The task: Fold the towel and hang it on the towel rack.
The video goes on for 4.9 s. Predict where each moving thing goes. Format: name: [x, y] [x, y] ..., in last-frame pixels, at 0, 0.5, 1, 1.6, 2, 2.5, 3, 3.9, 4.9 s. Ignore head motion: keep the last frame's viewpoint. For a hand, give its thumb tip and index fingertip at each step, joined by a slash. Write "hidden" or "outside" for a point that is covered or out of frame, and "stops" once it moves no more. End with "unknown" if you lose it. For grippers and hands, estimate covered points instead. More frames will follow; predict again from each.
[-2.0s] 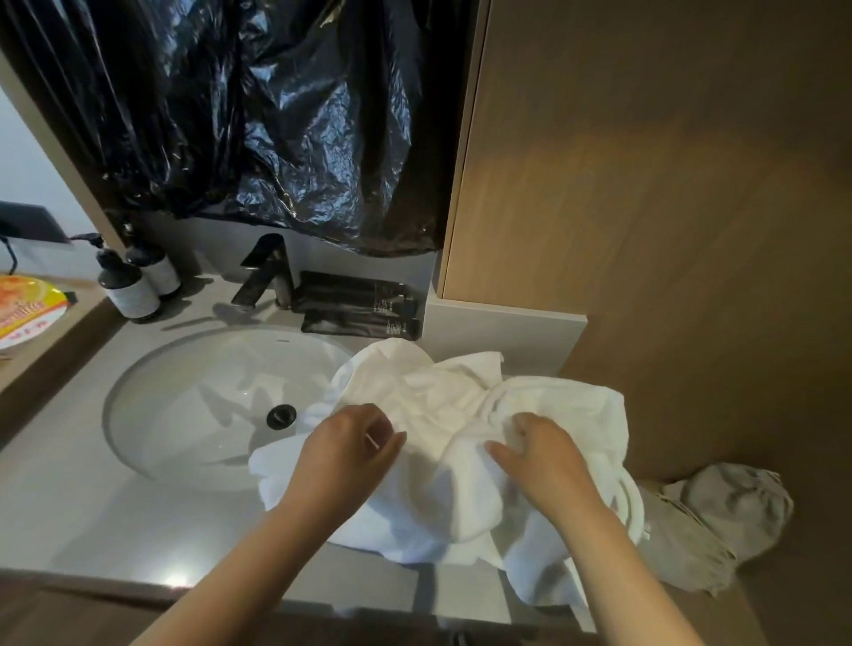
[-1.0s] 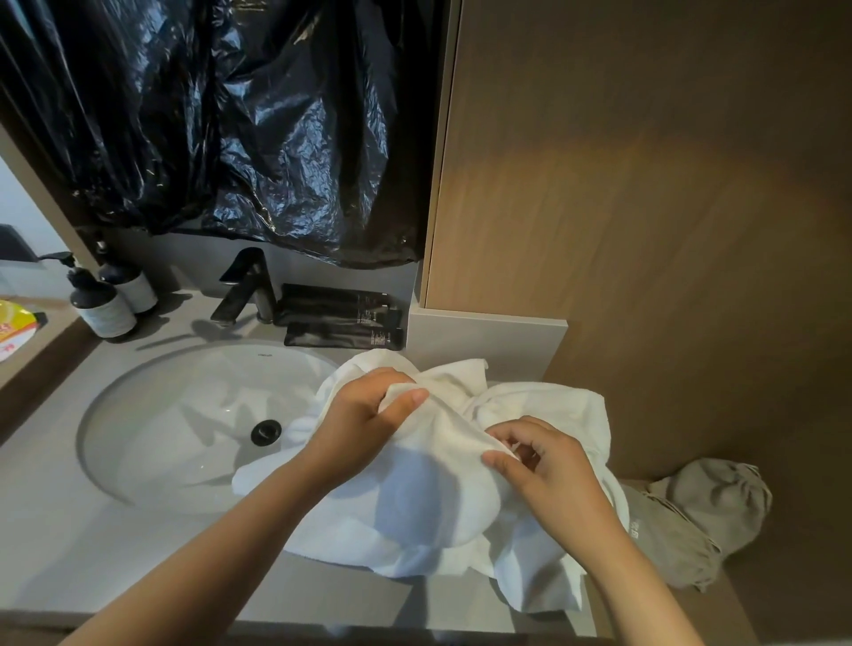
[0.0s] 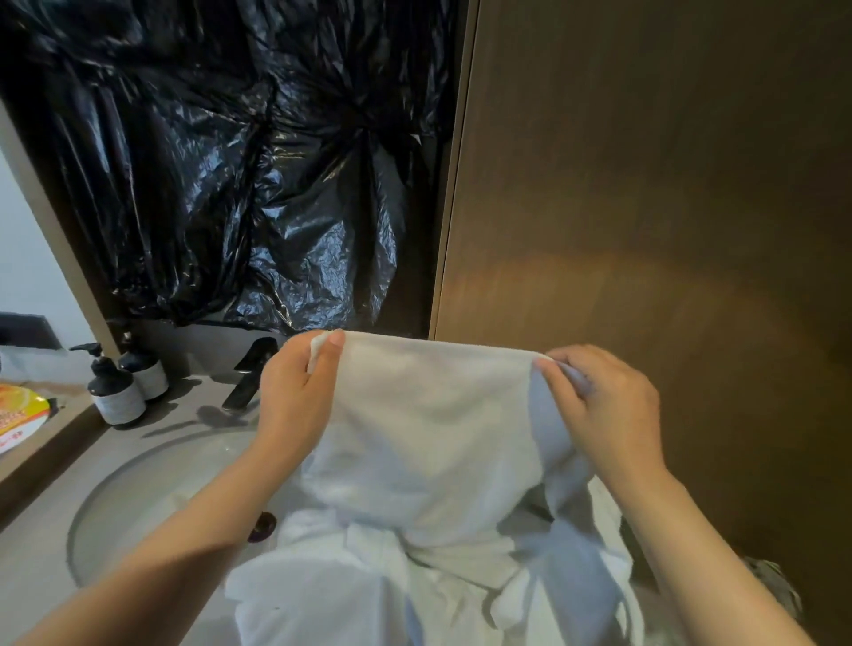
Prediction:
white towel: [439, 466] [466, 351] [476, 354] [439, 375] [461, 385] [461, 410] [459, 408] [466, 437] [464, 483]
left hand: [332, 330]/[335, 361] [379, 183]/[390, 174] [461, 218]/[451, 249] [367, 191]/[369, 201] [374, 249]/[362, 225] [450, 269]/[442, 297] [350, 214]/[351, 237] [447, 302]/[450, 316] [456, 353]/[451, 336]
right hand: [546, 361]/[545, 367] [549, 162]/[540, 171] [509, 176]/[508, 185] [541, 310]/[546, 330] [515, 222]/[507, 253] [477, 235]/[476, 266] [552, 300]/[563, 328] [490, 298]/[496, 315] [543, 360]/[527, 370]

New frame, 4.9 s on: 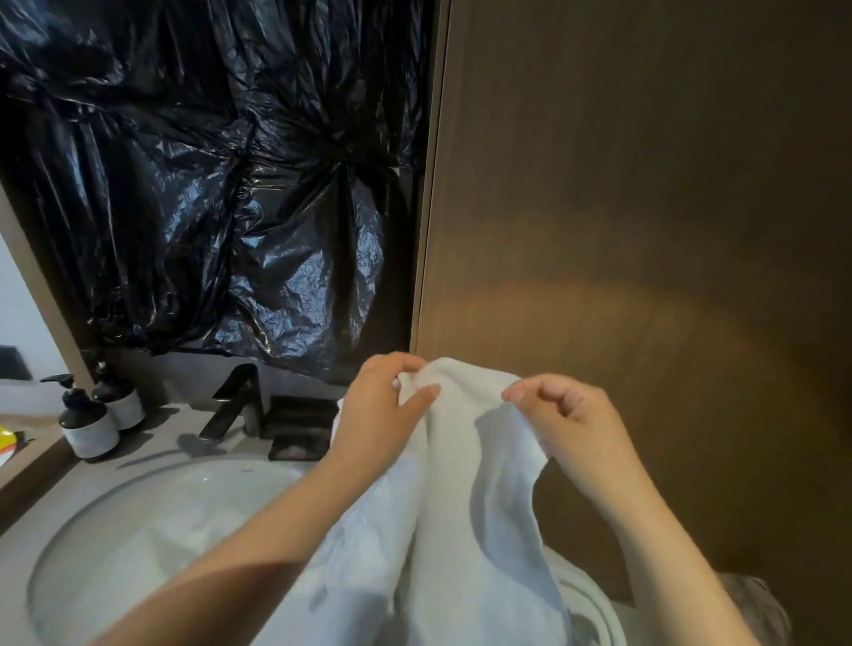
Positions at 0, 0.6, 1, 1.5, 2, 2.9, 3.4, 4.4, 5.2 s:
white towel: [439, 519] [424, 544] [414, 560] [412, 573] [407, 578] [417, 595] [404, 564] [431, 333] [429, 342]
left hand: [433, 384]/[428, 367] [364, 510]/[321, 493] [365, 505]/[377, 499] [394, 525]/[408, 513] [406, 543]/[424, 526] [337, 463]/[357, 447] [310, 397]/[334, 391] [259, 165]/[262, 159] [281, 158]/[292, 153]
right hand: [516, 391]/[500, 402] [477, 509]/[468, 521] [453, 533]/[444, 515] [431, 528]/[425, 537] [432, 528]/[426, 537] [471, 530]/[465, 532] [507, 538]/[504, 526] [609, 226]/[624, 231] [606, 222]/[618, 226]

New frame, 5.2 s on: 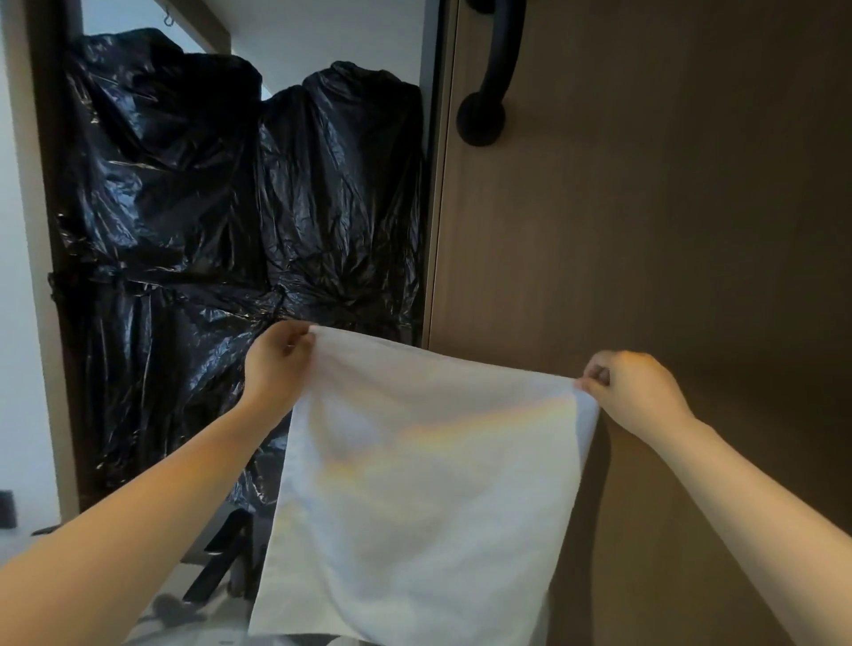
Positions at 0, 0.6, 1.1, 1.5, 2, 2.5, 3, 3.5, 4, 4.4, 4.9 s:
white towel: [426, 493] outside outside outside outside [483, 597] [521, 531] [486, 496] [482, 534] outside outside
left hand: [305, 334]/[314, 327] [419, 578]/[430, 566] outside outside outside [373, 574]/[334, 610] [369, 427]/[361, 445] [349, 369]/[340, 390] [368, 376]/[354, 389] [440, 562]/[430, 565] outside
right hand: [576, 378]/[586, 381] [474, 591]/[468, 570] outside outside [522, 583]/[512, 590] [542, 434]/[539, 438] [619, 332]/[613, 334] [635, 356]/[627, 362] [622, 385]/[624, 392] [504, 552]/[498, 539] outside

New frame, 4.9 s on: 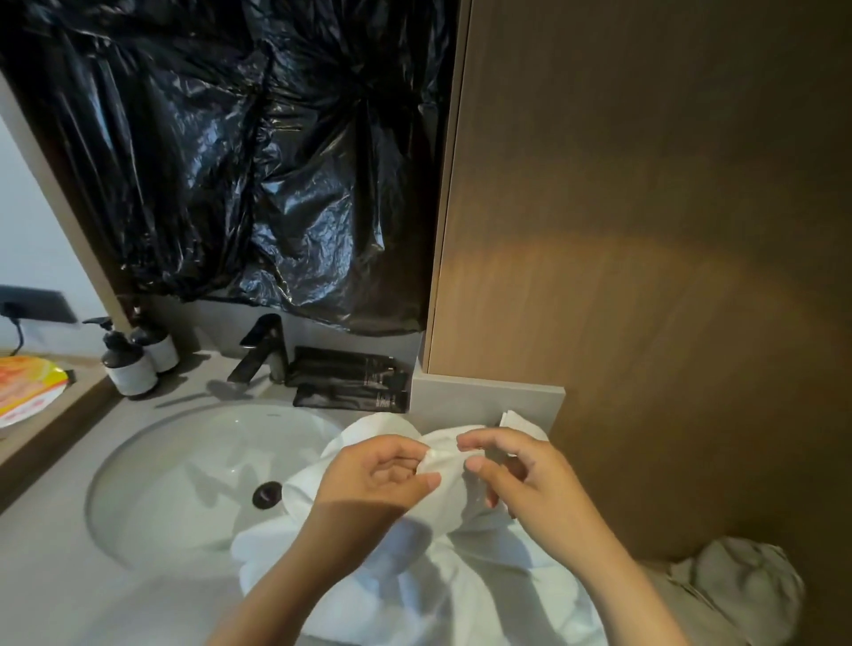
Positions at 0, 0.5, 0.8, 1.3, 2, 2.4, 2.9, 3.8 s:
white towel: [439, 493] [432, 491] [442, 488] [436, 479] [489, 419] [518, 365] [473, 323] [459, 336]
left hand: [433, 480]/[432, 460] [423, 489]/[422, 494] [436, 480]/[420, 466] [432, 497]/[428, 500] [382, 437]/[376, 453] [337, 342]/[315, 369] [326, 190]/[309, 173] [313, 176]/[307, 179]
right hand: [469, 458]/[457, 445] [454, 455]/[446, 450] [454, 445]/[454, 452] [480, 430]/[465, 432] [621, 264]/[598, 261] [663, 182]/[641, 181] [693, 166]/[696, 153] [677, 187]/[676, 178]

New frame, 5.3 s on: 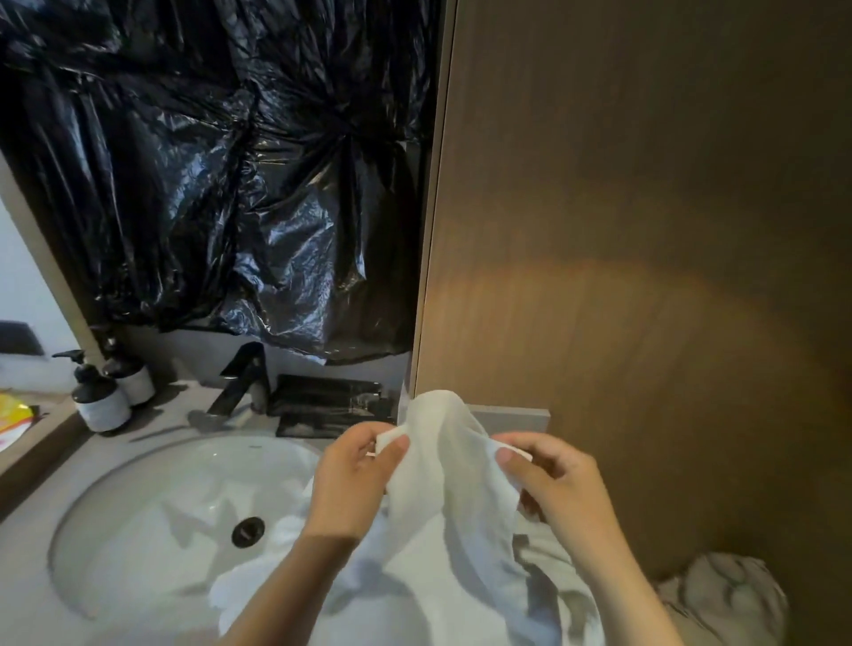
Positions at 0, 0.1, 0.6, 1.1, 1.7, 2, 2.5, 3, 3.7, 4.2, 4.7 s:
white towel: [446, 513] [445, 516] [427, 568] [420, 572] [419, 577] [417, 580] [421, 583] [421, 584] [419, 524] [439, 402] [433, 386]
left hand: [400, 440]/[403, 439] [412, 456]/[415, 451] [403, 518]/[420, 511] [403, 512]/[419, 506] [407, 514]/[428, 511] [402, 512]/[425, 507] [401, 495]/[418, 476] [419, 538]/[428, 493] [371, 389]/[375, 361] [359, 254]/[364, 223] [388, 223]/[390, 191]
right hand: [498, 451]/[489, 445] [489, 458]/[478, 447] [457, 480]/[441, 482] [445, 516]/[430, 478] [432, 509]/[424, 490] [430, 489]/[421, 491] [416, 517]/[422, 510] [427, 504]/[430, 501] [485, 448]/[504, 455] [530, 279]/[542, 286] [528, 255]/[537, 245]

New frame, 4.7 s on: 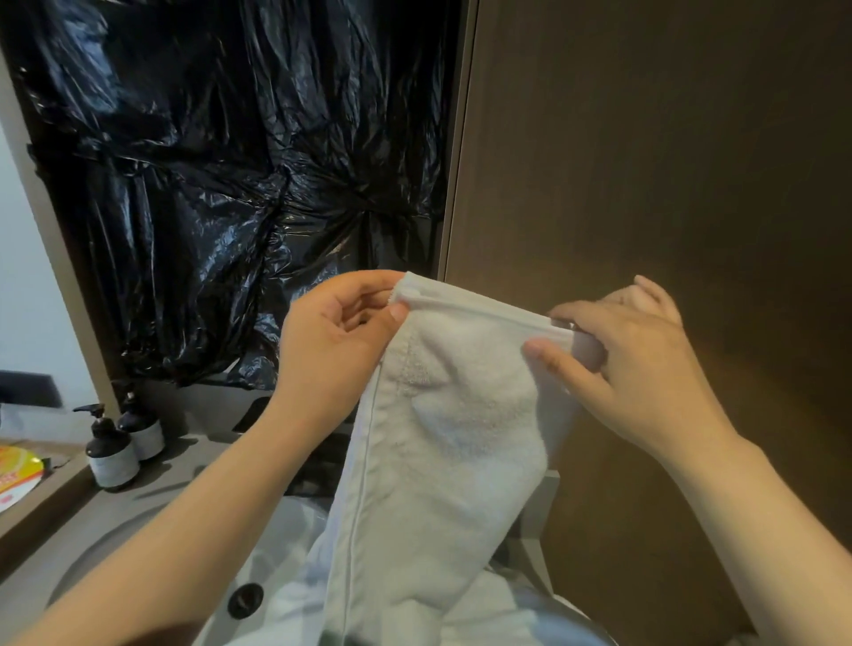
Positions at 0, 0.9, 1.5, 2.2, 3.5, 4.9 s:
white towel: [446, 453] [480, 475] [486, 512] outside outside outside
left hand: [406, 303]/[409, 276] [437, 401]/[439, 372] [427, 423]/[427, 440] [432, 626]/[423, 600] outside outside
right hand: [532, 332]/[540, 319] [492, 310]/[488, 329] [574, 344]/[569, 384] [640, 609]/[656, 600] outside outside/[391, 638]

